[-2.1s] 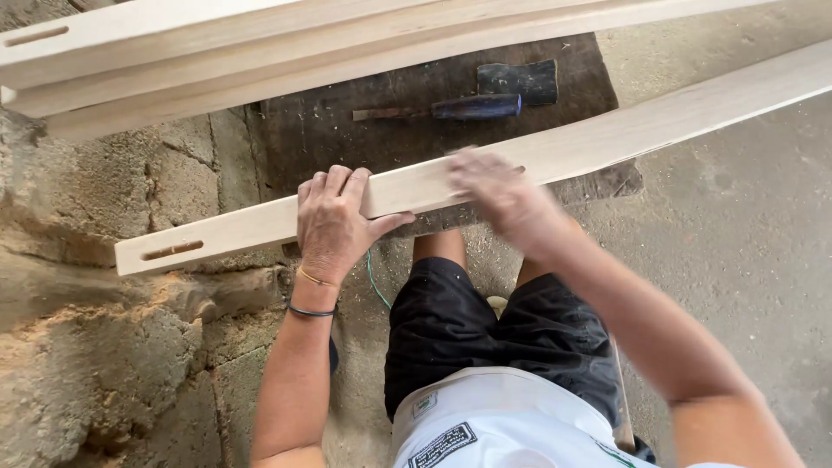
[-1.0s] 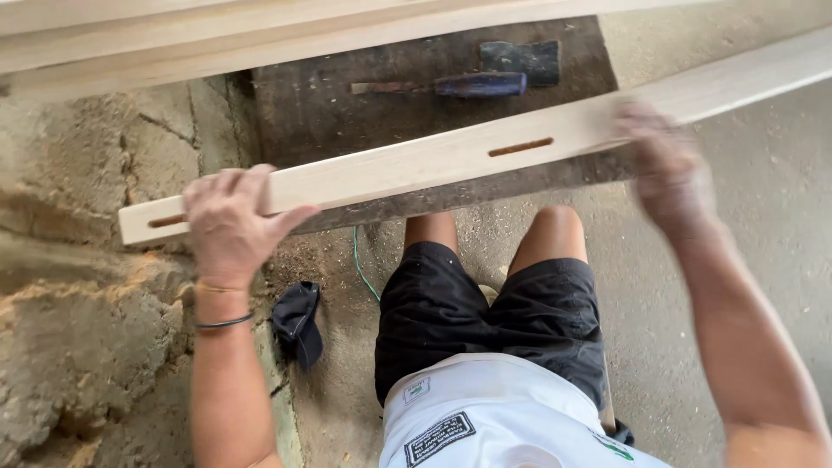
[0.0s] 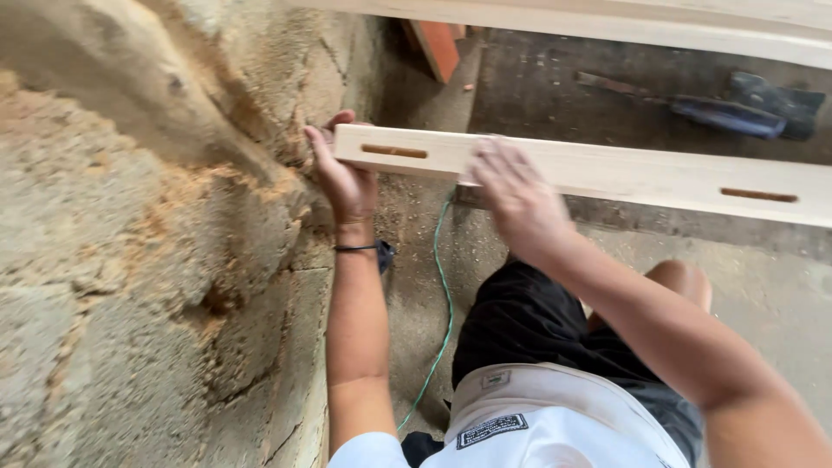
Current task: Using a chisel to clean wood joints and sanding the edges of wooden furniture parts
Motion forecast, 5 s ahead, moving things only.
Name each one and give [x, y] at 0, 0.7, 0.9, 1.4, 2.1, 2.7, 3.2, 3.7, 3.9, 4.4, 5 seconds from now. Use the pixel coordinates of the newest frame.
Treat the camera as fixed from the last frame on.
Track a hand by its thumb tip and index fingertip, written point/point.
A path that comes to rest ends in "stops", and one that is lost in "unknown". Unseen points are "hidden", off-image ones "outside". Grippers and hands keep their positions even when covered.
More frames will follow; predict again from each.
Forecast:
long pale wooden piece with two slots: [650, 178] [590, 173] [586, 171] [589, 177] [633, 184] [655, 180] [639, 179] [664, 177] [634, 179] [587, 170] [585, 175]
small folded piece of sandpaper: [473, 174] [360, 165] [345, 169] [394, 178] [668, 176] [673, 187] [676, 196] [557, 195] [740, 188] [317, 166] [327, 179]
left hand: [304, 130]/[346, 116] [332, 138]/[340, 115] [335, 140]/[339, 117] [330, 143]/[328, 122] [326, 137]/[356, 132] [333, 129]/[358, 130] [330, 127]/[337, 132] [335, 130]/[351, 134] [324, 152]/[338, 154] [332, 146]/[346, 143] [333, 152]/[349, 147]
right hand: [493, 187]/[474, 164] [392, 171]/[363, 153] [358, 176]/[334, 159] [417, 184]/[381, 165] [672, 179]/[656, 163] [752, 178]/[733, 157] [679, 197]/[669, 181] [583, 199]/[564, 175] [749, 202]/[726, 185] [329, 175]/[308, 161] [333, 192]/[318, 182]

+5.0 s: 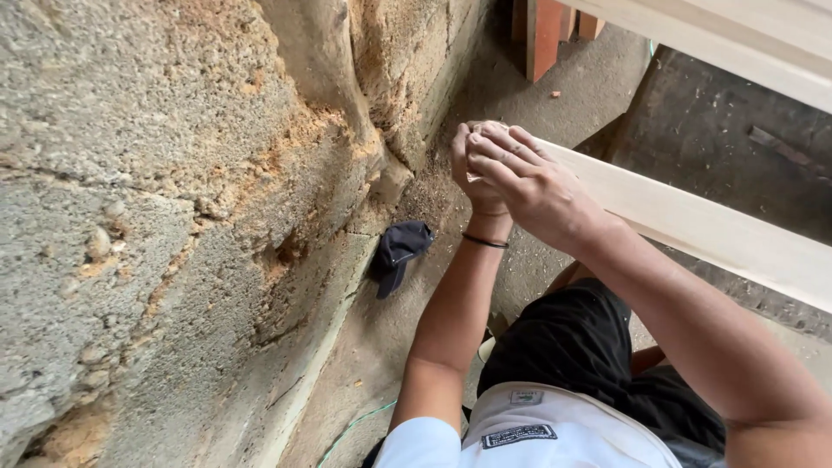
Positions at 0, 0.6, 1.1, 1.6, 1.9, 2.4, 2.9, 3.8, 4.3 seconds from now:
long pale wooden piece with two slots: [709, 231] [709, 231] [713, 234] [757, 258] [757, 258] [777, 266] [786, 265] stops
small folded piece of sandpaper: [477, 162] [461, 160] [532, 157] [607, 154] [639, 166] hidden hidden hidden hidden
left hand: [460, 129]/[480, 129] [463, 130]/[487, 130] [460, 130]/[487, 130] [476, 139]/[476, 118] [639, 166]/[643, 145] [535, 143]/[505, 115] [528, 138]/[501, 128] [515, 113]/[500, 122] [536, 142]/[505, 111]
right hand: [480, 177]/[466, 162] [471, 168]/[461, 156] [527, 195]/[508, 184] [640, 151]/[637, 126] [643, 169]/[643, 148] [632, 241]/[656, 180] [625, 235]/[662, 182] [625, 228]/[658, 177] [627, 229]/[664, 183]

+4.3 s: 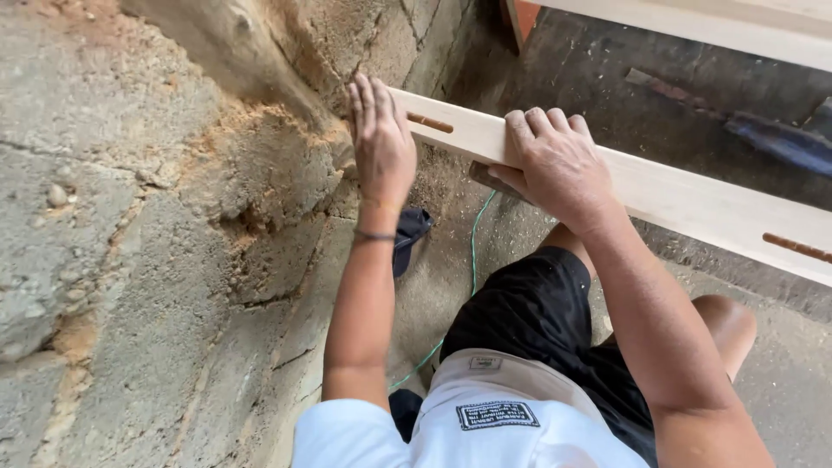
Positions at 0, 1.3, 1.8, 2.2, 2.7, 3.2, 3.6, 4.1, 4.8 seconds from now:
long pale wooden piece with two slots: [676, 202] [686, 198] [682, 196] [681, 194] [689, 192] [700, 196] [703, 194] stops
small folded piece of sandpaper: hidden hidden hidden hidden [386, 83] [391, 69] [394, 76] [391, 56] [400, 65]
left hand: [396, 96]/[376, 73] [411, 101]/[391, 74] [411, 154]/[404, 124] [389, 80]/[383, 75] [398, 91]/[387, 62] [415, 67]/[396, 50] [408, 71]/[392, 52] [405, 49]/[400, 49] [420, 60]/[402, 51]
right hand: [487, 167]/[516, 121] [491, 159]/[523, 112] [507, 167]/[523, 110] [504, 149]/[531, 104] [502, 149]/[530, 101] [508, 154]/[528, 99] stops

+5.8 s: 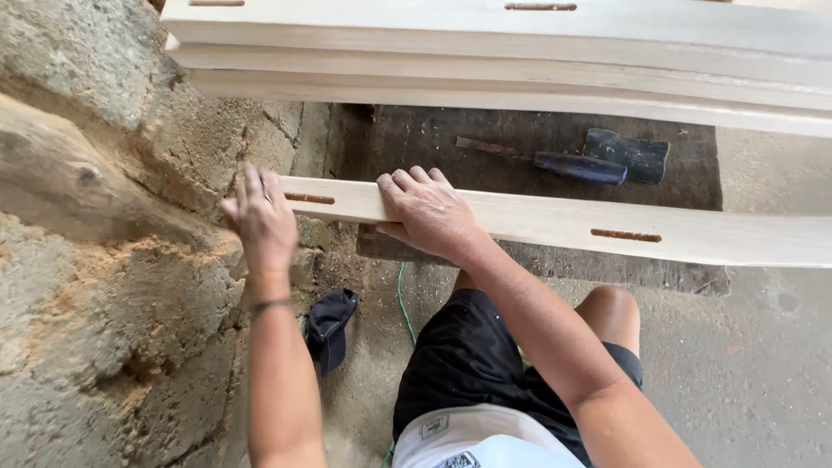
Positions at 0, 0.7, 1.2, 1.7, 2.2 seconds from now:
long pale wooden piece with two slots: [546, 222] [526, 226] [524, 227] [534, 227] [532, 229]
left hand: [272, 179]/[254, 169] [270, 183]/[260, 164] [280, 191]/[251, 172] [299, 239]/[282, 214] [267, 175]/[265, 171]

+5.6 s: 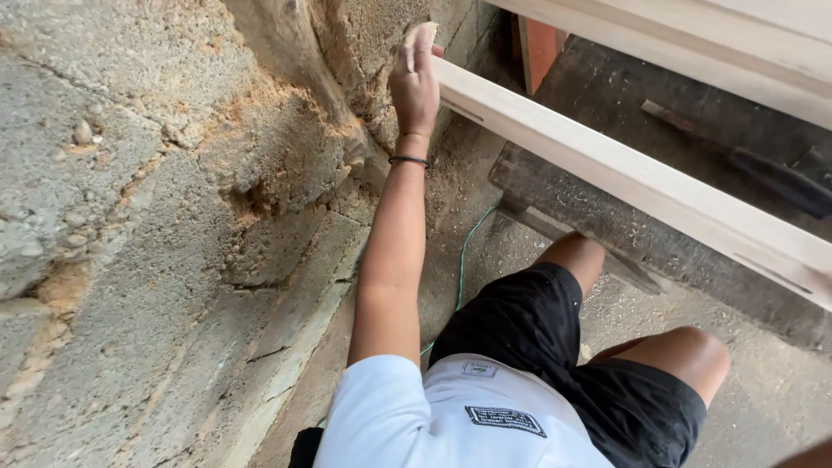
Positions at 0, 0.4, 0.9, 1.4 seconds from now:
long pale wooden piece with two slots: [663, 186] [655, 184] [651, 190] [643, 177]
left hand: [422, 42]/[432, 35] [598, 155]/[593, 117] [523, 108]/[518, 94] [450, 84]/[434, 47]
right hand: [769, 277]/[751, 282] [730, 250]/[773, 222] [728, 247]/[774, 230] [733, 250]/[727, 244]

